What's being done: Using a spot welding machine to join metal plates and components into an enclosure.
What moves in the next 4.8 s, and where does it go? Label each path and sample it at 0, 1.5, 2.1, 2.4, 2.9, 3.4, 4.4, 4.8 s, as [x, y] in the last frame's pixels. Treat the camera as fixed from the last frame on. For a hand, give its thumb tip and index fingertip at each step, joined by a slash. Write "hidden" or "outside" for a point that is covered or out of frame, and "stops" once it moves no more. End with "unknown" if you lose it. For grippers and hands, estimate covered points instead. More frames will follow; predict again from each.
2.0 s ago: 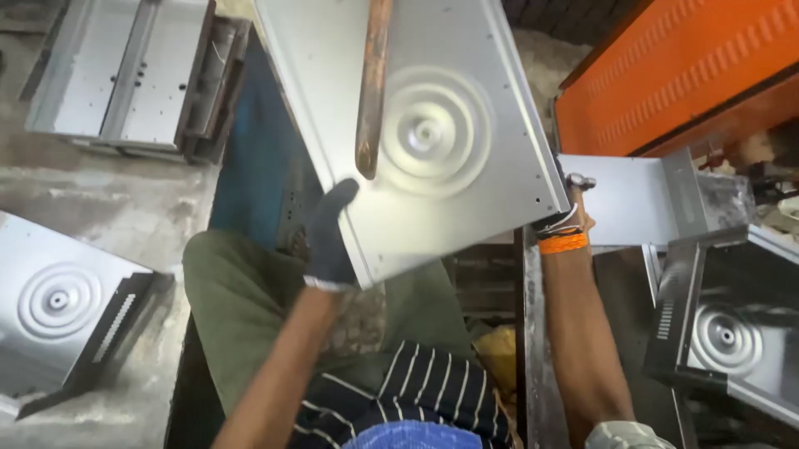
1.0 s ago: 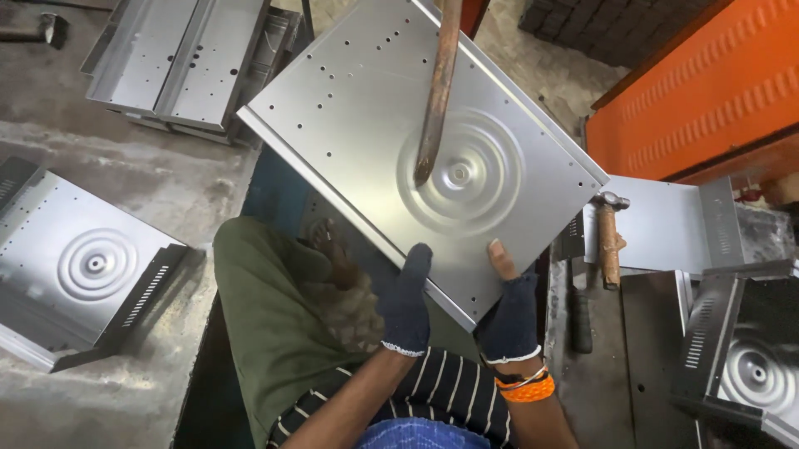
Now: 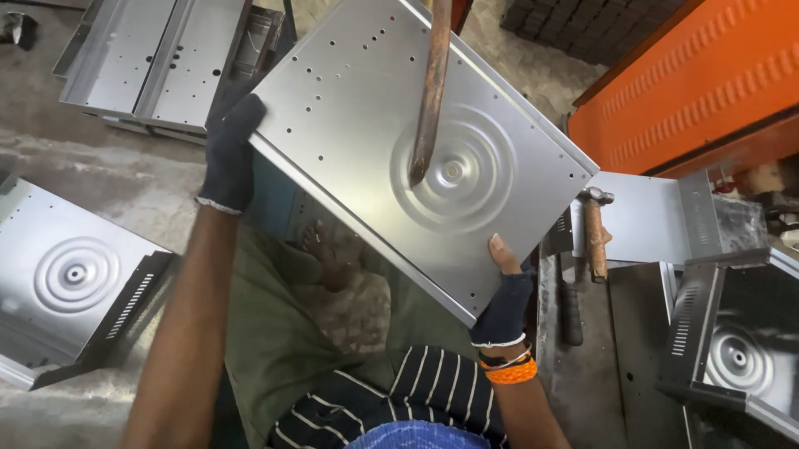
steel enclosure with side panels: [422, 150] [536, 136] [540, 126] [549, 127] [517, 120] [493, 117] [380, 98] [344, 77]
left hand: [250, 105]/[256, 79] [389, 135]/[389, 101] [419, 189]/[389, 108] [453, 217]/[396, 114] [423, 206]/[372, 111] [393, 207]/[349, 123] [276, 194]/[228, 119] [237, 179]/[189, 103]
right hand: [495, 242]/[488, 221] [643, 201]/[622, 184] [659, 181]/[644, 164] [667, 181]/[641, 166] [666, 160]/[640, 141] [617, 155]/[601, 151] [505, 128]/[484, 109] [477, 122]/[462, 102]

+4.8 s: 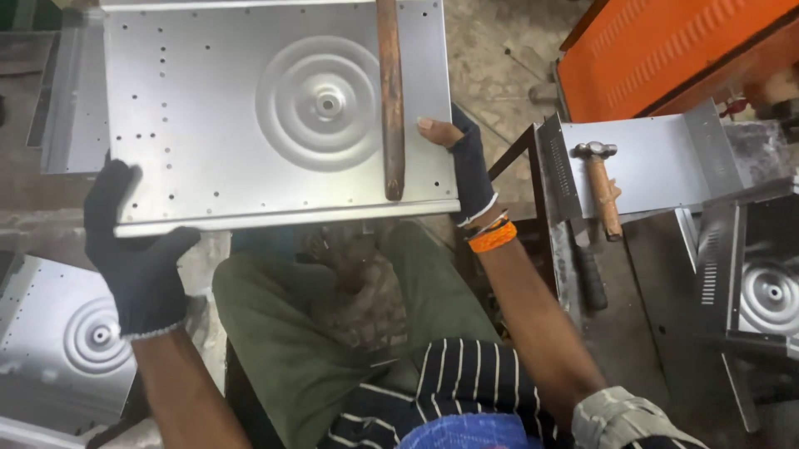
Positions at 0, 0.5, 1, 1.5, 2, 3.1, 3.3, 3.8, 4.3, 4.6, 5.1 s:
steel enclosure with side panels: [281, 112] [274, 119] [367, 142] [433, 163] [431, 192] [444, 186] [445, 187] [452, 202] [449, 159] [449, 155] [442, 191]
left hand: [196, 237]/[130, 173] [135, 223]/[121, 185] [199, 227]/[234, 192] [338, 174]/[327, 175] [352, 155]/[345, 145] [333, 140]/[342, 144] [338, 145]/[345, 145] [342, 149]/[353, 160] [323, 105]/[339, 127] [327, 122]/[341, 138] [306, 137]/[331, 157]
right hand: [429, 128]/[411, 108] [426, 136]/[408, 120] [516, 164]/[499, 142] [485, 203]/[481, 187] [414, 149]/[432, 162] [413, 142]/[452, 166] [414, 140]/[454, 167] [423, 162]/[456, 183] [408, 117]/[445, 141] [409, 131]/[447, 146] [401, 156]/[439, 178]

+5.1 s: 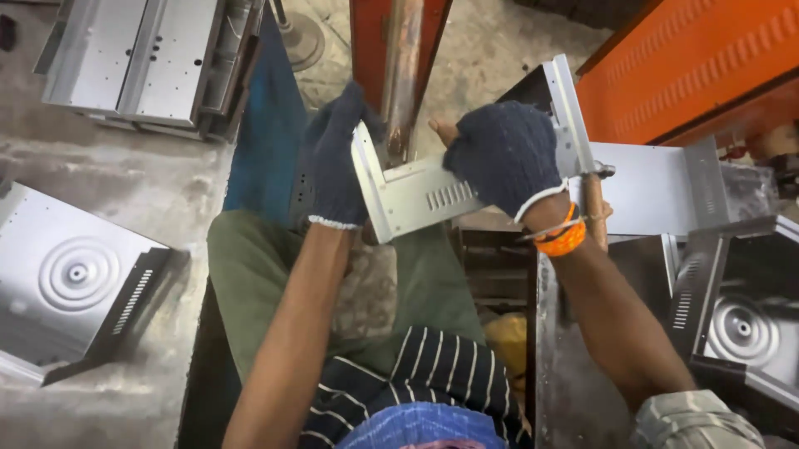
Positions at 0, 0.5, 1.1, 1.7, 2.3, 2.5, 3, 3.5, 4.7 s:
steel enclosure with side panels: [468, 168] [415, 247] [324, 224] [300, 148] [306, 146] [308, 144] [322, 129] [326, 117] [679, 322]
left hand: [349, 96]/[369, 120] [238, 221]/[252, 204] [367, 189]/[336, 225] [356, 96]/[329, 120] [359, 92]/[338, 125] [364, 99]/[339, 121] [361, 77]/[343, 101] [370, 70]/[350, 103] outside/[733, 419]
right hand: [435, 129]/[466, 157] [530, 197]/[522, 239] [517, 194]/[487, 171] [431, 96]/[423, 125] [434, 95]/[426, 122] [437, 98]/[429, 125] [440, 79]/[431, 105] [443, 75]/[432, 106] outside

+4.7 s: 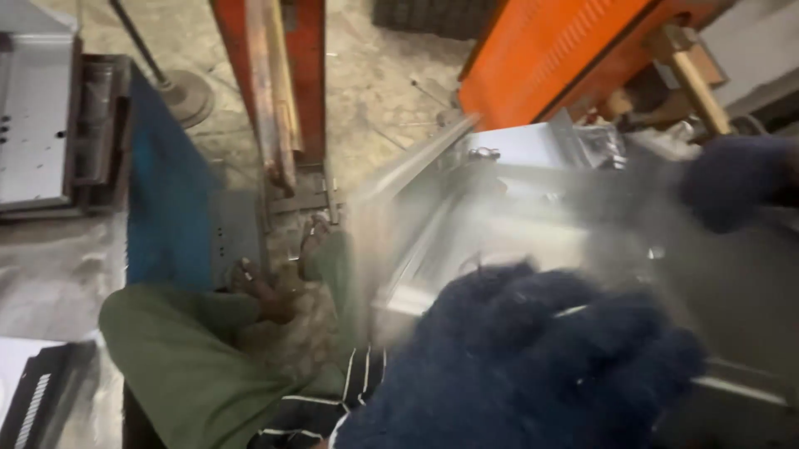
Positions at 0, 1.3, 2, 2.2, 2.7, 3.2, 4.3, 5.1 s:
steel enclosure with side panels: [549, 249] [665, 228] hidden hidden hidden hidden hidden hidden
flat file with black handle: hidden [476, 191] [230, 220] [241, 220] [247, 214] [243, 218] [312, 157] [464, 198]
left hand: [536, 336]/[530, 295] [278, 229]/[284, 220] [215, 98]/[239, 94] [211, 103]/[250, 105] [223, 93]/[255, 87] [237, 105]/[265, 101] [216, 93]/[232, 84] [312, 222]/[324, 222]
right hand: [658, 176]/[621, 188] [475, 220]/[478, 234] [254, 250]/[250, 273] [266, 265]/[257, 283] [269, 249]/[267, 276] [272, 249]/[266, 280] [335, 201]/[321, 220] [478, 226]/[483, 214]

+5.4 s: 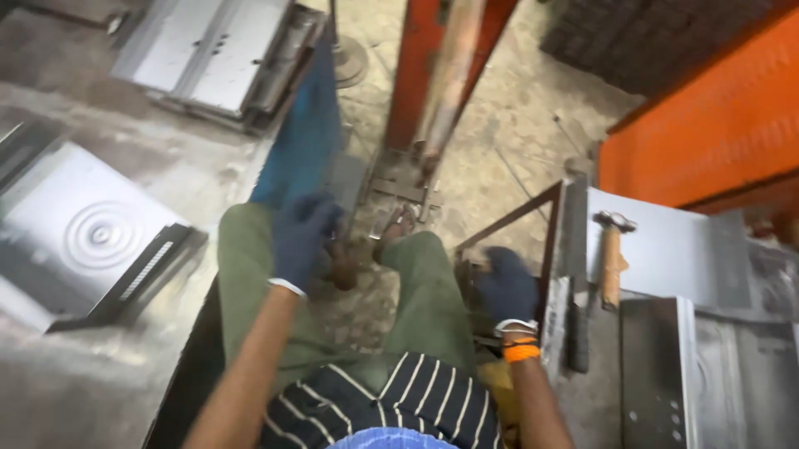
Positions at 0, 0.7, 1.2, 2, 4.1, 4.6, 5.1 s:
steel plate with embossed rings and vented flanges: [87, 237] [66, 253] outside hidden [438, 94] [443, 95] [448, 96]
narrow steel side panel: [233, 50] [233, 50] [233, 50] [233, 50] [200, 115] [326, 251] [298, 165]
left hand: [324, 208]/[324, 201] [192, 287]/[183, 301] [144, 280]/[82, 237] [571, 355]/[564, 330] [180, 159]/[211, 156] [240, 183]/[268, 184] [288, 169]/[317, 178]
right hand: [483, 272]/[489, 255] [274, 299]/[265, 276] [145, 266]/[81, 212] [591, 337]/[557, 307] [452, 301]/[450, 290] unknown

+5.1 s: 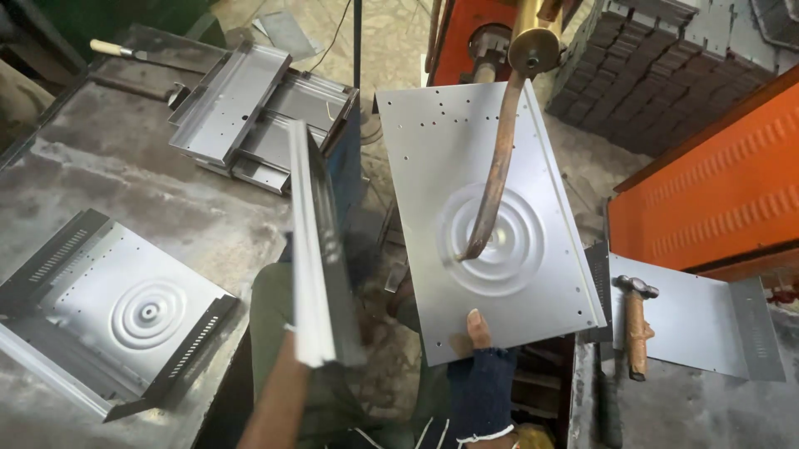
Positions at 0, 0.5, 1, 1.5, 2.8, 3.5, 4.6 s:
steel plate with embossed rings and vented flanges: [484, 224] [484, 230] [471, 217] [470, 213] [541, 167] [461, 218] [543, 204]
narrow steel side panel: [322, 243] [379, 254] [379, 219] [380, 221] [465, 160] [389, 251] [527, 292]
left hand: [311, 245]/[339, 253] [356, 245]/[387, 260] [357, 208]/[388, 213] [397, 280]/[404, 267] [468, 183]/[454, 136] [438, 309]/[445, 291] [425, 215]/[415, 180]
right hand: [464, 437]/[468, 413] [469, 333]/[472, 317] [460, 327]/[456, 307] [455, 344]/[453, 309] [567, 244]/[553, 233] [643, 247]/[601, 239] [656, 260]/[642, 265]

